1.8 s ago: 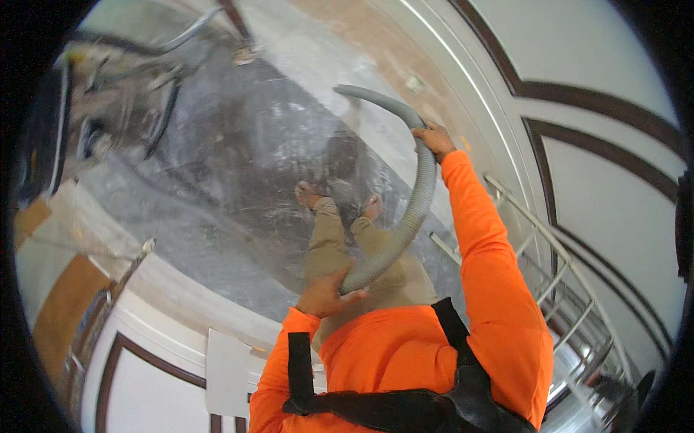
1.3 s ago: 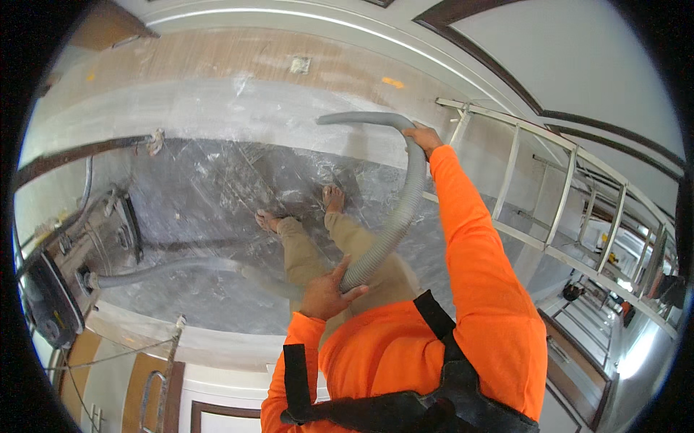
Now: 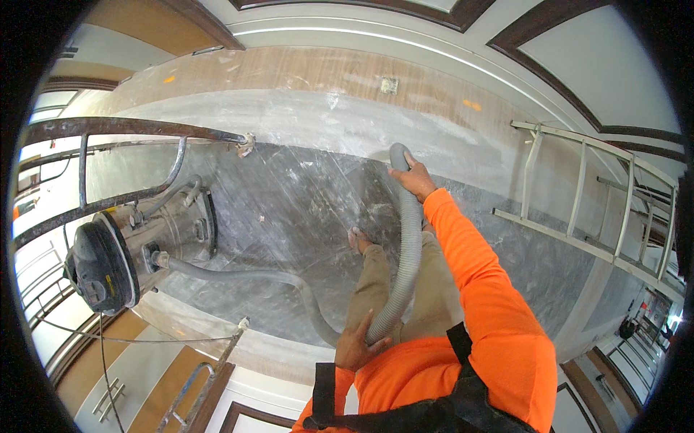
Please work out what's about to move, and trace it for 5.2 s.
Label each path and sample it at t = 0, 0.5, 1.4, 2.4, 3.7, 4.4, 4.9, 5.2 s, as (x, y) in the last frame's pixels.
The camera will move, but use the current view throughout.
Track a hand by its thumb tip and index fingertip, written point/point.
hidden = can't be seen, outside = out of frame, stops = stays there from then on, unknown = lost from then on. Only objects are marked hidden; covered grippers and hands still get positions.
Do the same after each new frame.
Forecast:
gray corrugated vacuum hose: (387, 317) (435, 265) (454, 242) (478, 239) (391, 333) (442, 327) (416, 329) (382, 348)
left hand: (390, 341)/(370, 309) (442, 284)/(424, 251) (470, 255)/(452, 221) (494, 249)/(476, 217) (390, 354)/(375, 321) (446, 343)/(438, 314) (425, 349)/(414, 319) (383, 365)/(369, 335)
right hand: (392, 170)/(409, 154) (465, 135)/(467, 129) (507, 130)/(511, 128) (525, 139)/(525, 137) (432, 210)/(447, 195) (516, 254)/(522, 249) (496, 258)/(502, 256) (450, 241)/(462, 231)

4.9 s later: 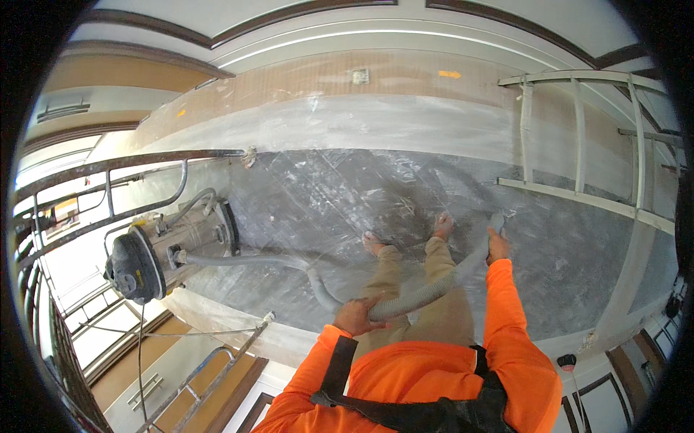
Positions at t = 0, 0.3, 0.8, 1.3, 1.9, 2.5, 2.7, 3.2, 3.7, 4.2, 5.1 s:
gray corrugated vacuum hose: (390, 309) (349, 325) (359, 319) (429, 314) (399, 318) (393, 294) (418, 256) (425, 248) (414, 270) (396, 267) (429, 241)
left hand: (388, 328)/(379, 296) (347, 342)/(337, 311) (358, 339)/(350, 307) (433, 335)/(428, 300) (403, 341)/(393, 314) (388, 315)/(379, 285) (419, 272)/(407, 244) (437, 254)/(425, 238) (420, 283)/(407, 257) (401, 287)/(385, 256) (437, 249)/(421, 215)
right hand: (489, 228)/(501, 227) (420, 213)/(438, 202) (424, 199)/(444, 188) (528, 243)/(536, 242) (492, 209)/(496, 211) (480, 160)/(489, 154) (504, 133)/(514, 128) (513, 153)/(524, 154) (491, 146)/(498, 144) (433, 112)/(436, 108) (506, 118)/(511, 118)

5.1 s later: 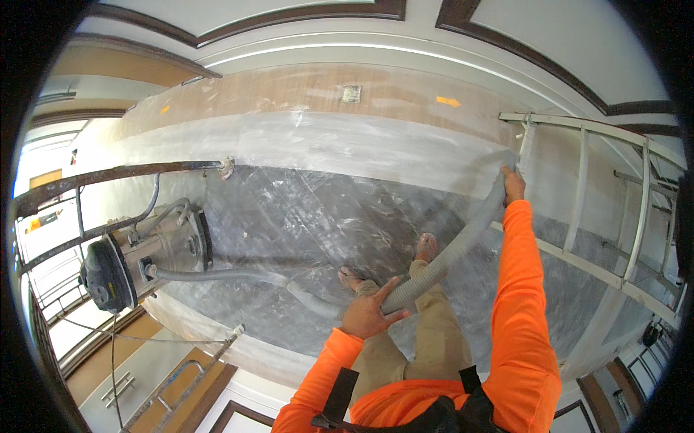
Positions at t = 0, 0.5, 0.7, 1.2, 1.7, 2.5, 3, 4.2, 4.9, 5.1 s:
gray corrugated vacuum hose: (401, 297) (350, 318) (336, 302) (410, 265) (415, 247) (411, 224) (422, 208) (395, 230) (417, 240) (407, 244)
left hand: (407, 316)/(395, 277) (356, 339)/(340, 306) (345, 326)/(325, 291) (412, 279)/(392, 241) (426, 255)/(402, 218) (420, 229)/(394, 200) (435, 203)/(412, 172) (404, 244)/(382, 207) (429, 246)/(408, 210) (415, 253)/(395, 218)
right hand: (503, 165)/(508, 163) (392, 134)/(397, 126) (372, 118)/(377, 111) (485, 114)/(485, 116) (486, 103)/(491, 102) (472, 90)/(482, 87) (515, 99)/(527, 101) (456, 87)/(460, 83) (514, 120)/(519, 121) (482, 104)/(485, 106)

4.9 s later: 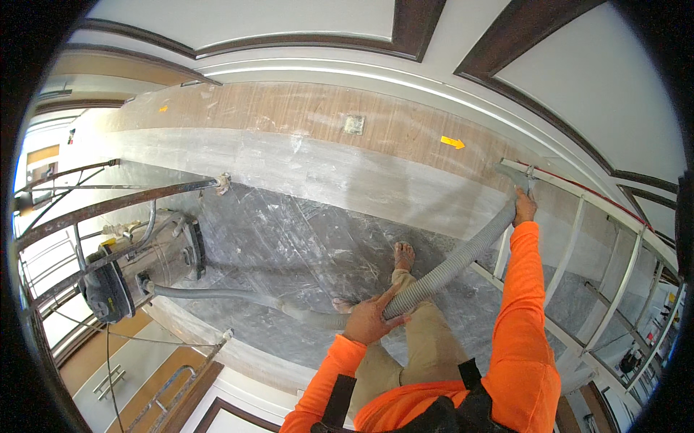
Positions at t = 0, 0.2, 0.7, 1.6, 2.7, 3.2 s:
gray corrugated vacuum hose: (401, 302) (391, 307) (366, 319) (367, 318) (312, 363) (271, 293)
left hand: (409, 322)/(396, 284) (396, 326)/(383, 291) (374, 337)/(355, 303) (370, 337)/(355, 304) (315, 383)/(313, 350) (256, 307)/(246, 277)
right hand: (517, 185)/(522, 183) (488, 167)/(491, 165) (390, 138)/(401, 124) (417, 147)/(430, 139) (307, 213)/(314, 195) (271, 114)/(285, 99)

